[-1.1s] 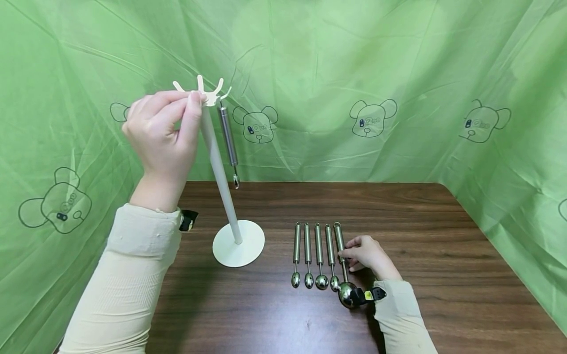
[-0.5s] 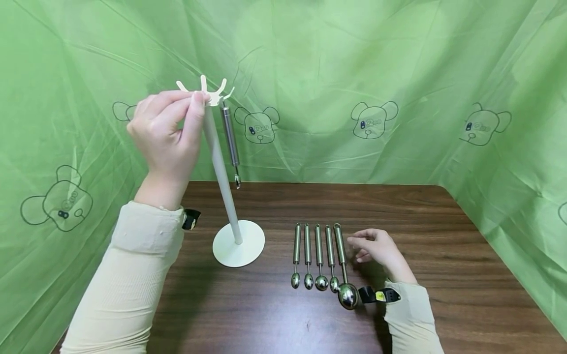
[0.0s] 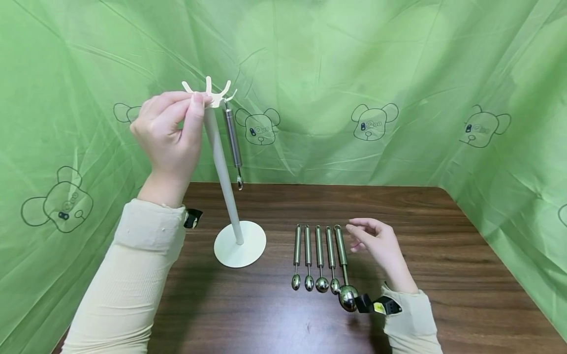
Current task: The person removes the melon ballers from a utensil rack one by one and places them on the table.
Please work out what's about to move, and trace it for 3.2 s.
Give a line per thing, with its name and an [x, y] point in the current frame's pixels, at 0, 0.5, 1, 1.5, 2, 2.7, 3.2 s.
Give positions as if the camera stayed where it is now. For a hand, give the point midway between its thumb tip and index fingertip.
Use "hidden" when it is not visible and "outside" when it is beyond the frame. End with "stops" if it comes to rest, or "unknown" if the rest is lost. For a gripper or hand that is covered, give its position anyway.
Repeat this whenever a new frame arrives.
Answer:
right hand: [350, 225] [334, 213] [319, 201] [306, 187] [285, 175] [245, 161] [230, 153]

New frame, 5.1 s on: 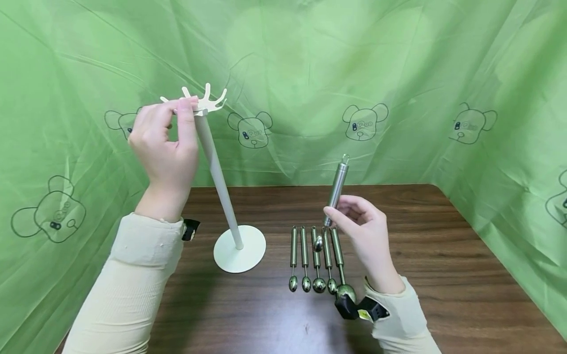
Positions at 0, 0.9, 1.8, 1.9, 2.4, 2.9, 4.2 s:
small stainless steel melon baller: [332, 205] [357, 226] [357, 245] [357, 246] [353, 252] [352, 255] [349, 257]
right hand: [330, 208] [358, 224] [356, 243] [355, 244] [352, 250] [350, 255] [348, 255]

